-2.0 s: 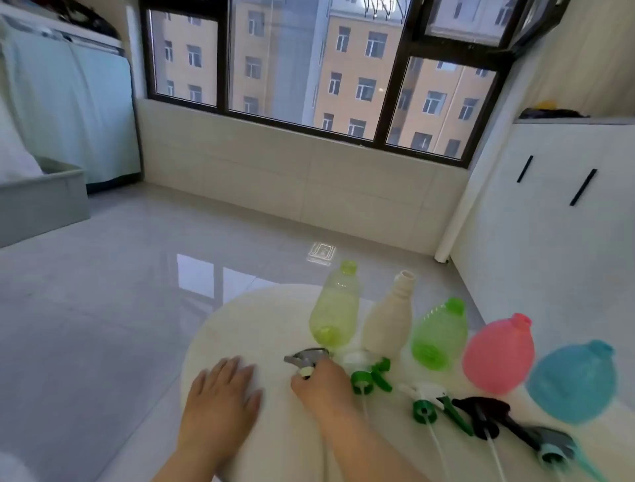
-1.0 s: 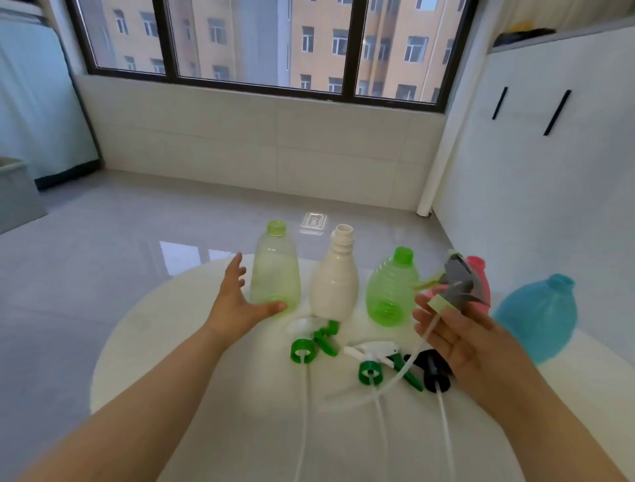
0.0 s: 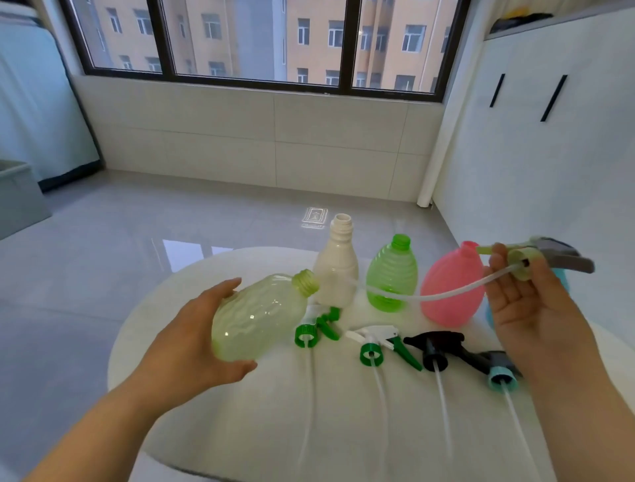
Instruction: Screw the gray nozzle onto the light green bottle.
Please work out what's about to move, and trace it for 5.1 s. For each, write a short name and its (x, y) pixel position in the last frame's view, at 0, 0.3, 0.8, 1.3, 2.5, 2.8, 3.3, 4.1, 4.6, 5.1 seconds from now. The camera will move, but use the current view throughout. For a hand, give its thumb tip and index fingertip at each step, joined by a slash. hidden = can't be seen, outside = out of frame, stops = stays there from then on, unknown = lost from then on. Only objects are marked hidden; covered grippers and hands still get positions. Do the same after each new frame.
gray spray nozzle: (548, 256) (521, 256) (445, 248) (387, 259) (384, 278) (369, 265) (319, 257) (308, 248) (311, 253) (285, 256)
light green bottle: (260, 316) (279, 323) (302, 337) (301, 338) (312, 338) (301, 338) (271, 352) (280, 349) (287, 356) (280, 360)
left hand: (257, 369)/(248, 284) (271, 373)/(268, 297) (291, 395)/(296, 305) (298, 390)/(299, 309) (311, 381)/(291, 302) (297, 384)/(278, 313) (261, 383)/(263, 313) (305, 402)/(263, 327) (303, 402)/(271, 326) (291, 400)/(275, 331)
right hand: (523, 251)/(526, 250) (494, 255)/(492, 249) (421, 272)/(413, 254) (358, 295)/(355, 278) (350, 297)/(352, 287) (335, 291)/(335, 277) (288, 299)/(290, 277) (283, 286)/(287, 266) (277, 283)/(295, 269) (257, 302)/(255, 281)

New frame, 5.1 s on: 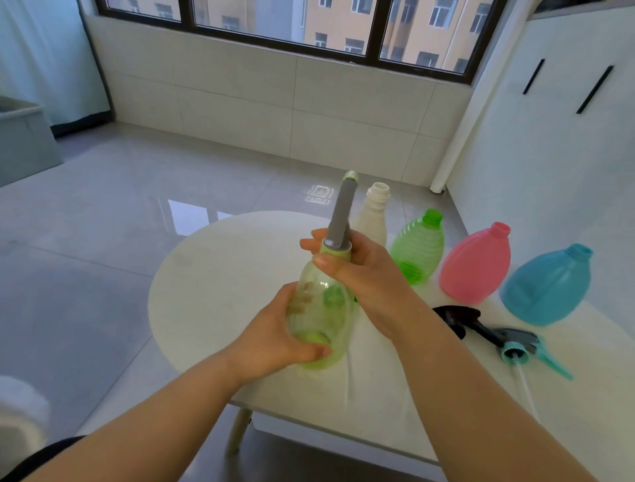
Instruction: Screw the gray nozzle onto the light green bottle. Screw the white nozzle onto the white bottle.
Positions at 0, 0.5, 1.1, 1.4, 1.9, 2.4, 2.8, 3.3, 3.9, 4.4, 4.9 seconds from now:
gray spray nozzle: (341, 214) (344, 211) (370, 181) (365, 180) (379, 198) (384, 197) (379, 191) (352, 161) (308, 152) stops
light green bottle: (320, 312) (323, 303) (321, 285) (318, 300) (317, 316) (320, 298) (319, 287) (306, 248) (294, 229) (296, 222) (296, 222)
left hand: (330, 348)/(315, 287) (325, 346)/(319, 282) (319, 334)/(306, 263) (314, 344)/(327, 275) (303, 351)/(330, 292) (314, 337)/(318, 272) (319, 331)/(310, 266) (300, 287)/(263, 231) (280, 299)/(267, 267) stops
right hand: (309, 255)/(312, 234) (312, 251)/(318, 236) (344, 214)/(349, 207) (328, 210)/(328, 204) (326, 215)/(331, 223) (327, 217)/(330, 225) (322, 208)/(322, 218) (314, 189)/(322, 188) (281, 180)/(296, 179) (287, 192)/(317, 175) (334, 270)/(352, 270)

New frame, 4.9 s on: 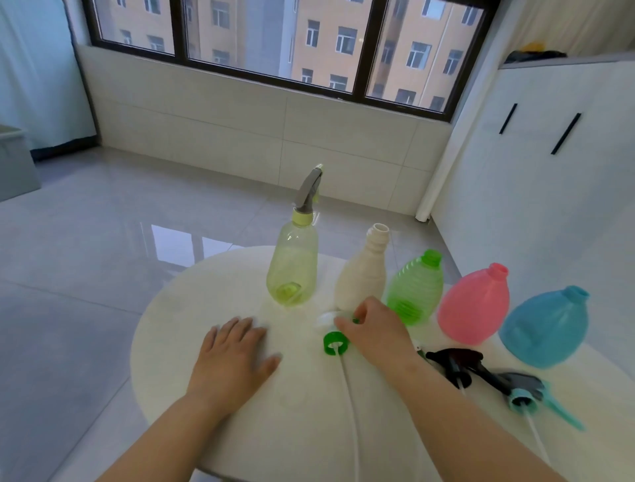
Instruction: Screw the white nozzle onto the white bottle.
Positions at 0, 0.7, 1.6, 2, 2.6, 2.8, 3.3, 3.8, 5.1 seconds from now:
rounded translucent white nozzle: (334, 330) (351, 318) (495, 317) (495, 319) (517, 310) (545, 298) (567, 289) (527, 278) (399, 269)
white bottle: (362, 273) (362, 273) (362, 273) (376, 272) (377, 297) (357, 321) (348, 340) (388, 365) (379, 357)
left hand: (280, 344)/(267, 313) (279, 346)/(270, 317) (374, 292)/(347, 253) (384, 297)/(345, 246) (375, 329)/(358, 272) (357, 355)/(336, 299) (344, 378)/(331, 312) (378, 421)/(366, 330) (393, 404)/(350, 320)
right hand: (335, 315)/(353, 313) (338, 316)/(348, 332) (495, 328)/(472, 311) (492, 335)/(483, 317) (508, 322)/(505, 303) (535, 300)/(538, 291) (537, 286)/(563, 283) (517, 305)/(494, 268) (386, 305)/(382, 300)

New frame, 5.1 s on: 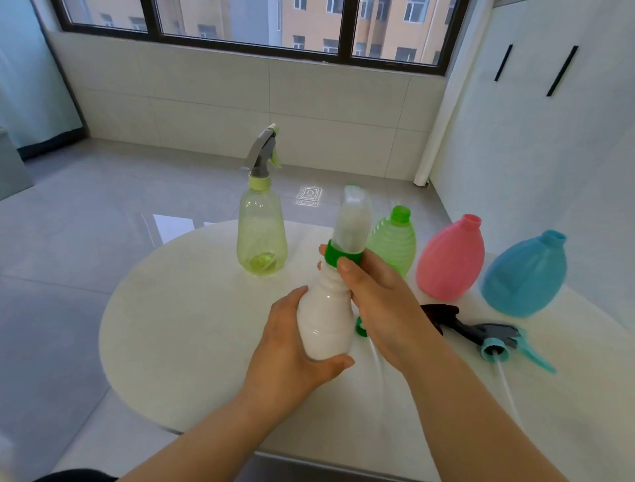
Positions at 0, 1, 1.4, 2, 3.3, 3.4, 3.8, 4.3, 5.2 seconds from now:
rounded translucent white nozzle: (351, 225) (356, 222) (364, 222) (371, 227) (414, 233) (420, 235) (415, 229) (440, 229) (433, 231)
white bottle: (326, 313) (327, 312) (324, 315) (327, 318) (334, 314) (335, 315) (334, 317) (345, 323) (339, 328)
left hand: (350, 359)/(307, 280) (352, 359)/(320, 290) (354, 359)/(318, 284) (357, 362)/(323, 282) (349, 368)/(319, 292) (351, 369)/(314, 284) (353, 371)/(316, 287) (352, 384)/(331, 307) (346, 398)/(318, 314)
right hand: (330, 260)/(323, 255) (328, 256)/(330, 243) (326, 253)/(341, 228) (322, 257)/(332, 243) (359, 242)/(362, 233) (364, 238)/(370, 235) (357, 246)/(364, 235) (375, 233)/(385, 244) (369, 242)/(367, 243)

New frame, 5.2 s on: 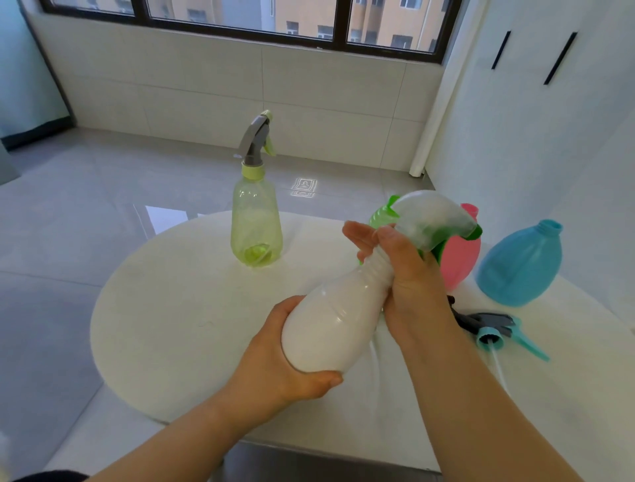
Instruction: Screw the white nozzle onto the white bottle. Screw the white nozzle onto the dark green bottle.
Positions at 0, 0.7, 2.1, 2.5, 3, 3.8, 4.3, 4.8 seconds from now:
rounded translucent white nozzle: (432, 220) (337, 153) (326, 159) stops
white bottle: (335, 319) (313, 242) stops
slim white nozzle with green trigger: (363, 311) (363, 311) (363, 311) (356, 296) (443, 249) (544, 270) (555, 272) (525, 257)
dark green ribbed bottle: (380, 219) (380, 219) (380, 219) (380, 219) (380, 219) (380, 219) (405, 244) (329, 302)
left hand: (343, 389)/(314, 306) (279, 337)/(270, 291) (284, 329)/(277, 291) (284, 328)/(276, 291) (284, 337)/(279, 307) (409, 249)/(363, 198) (410, 257)/(392, 213) (335, 343)/(329, 267)
right hand: (366, 232)/(364, 232) (305, 200)/(312, 176) (363, 288)/(370, 286) (336, 305)/(337, 297) (436, 265)/(422, 267) (532, 294)/(511, 282) (543, 290)/(524, 278) (520, 252)/(506, 243)

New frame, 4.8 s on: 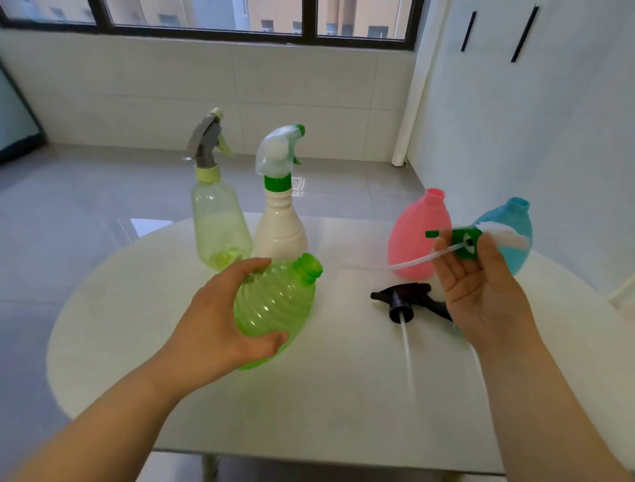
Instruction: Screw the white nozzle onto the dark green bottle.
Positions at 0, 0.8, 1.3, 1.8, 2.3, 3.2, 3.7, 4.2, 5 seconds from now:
slim white nozzle with green trigger: (484, 238) (398, 198) (334, 223) (344, 236) (367, 237) (340, 238) (319, 229) (348, 231) (340, 227)
dark green ribbed bottle: (276, 304) (300, 314) (317, 318) (314, 320) (327, 327) (319, 316) (320, 308) (325, 309) (322, 303)
left hand: (292, 346)/(282, 266) (320, 354)/(305, 277) (335, 350)/(319, 277) (328, 350)/(311, 282) (318, 378)/(318, 284) (340, 354)/(322, 285) (335, 346)/(313, 279) (335, 347)/(312, 283) (342, 337)/(306, 283)
right hand: (481, 233)/(466, 225) (383, 233)/(367, 210) (323, 263)/(320, 244) (321, 280)/(324, 254) (339, 267)/(334, 245) (304, 270)/(322, 259) (316, 270)/(327, 250) (325, 270)/(326, 241) (314, 271)/(330, 247)

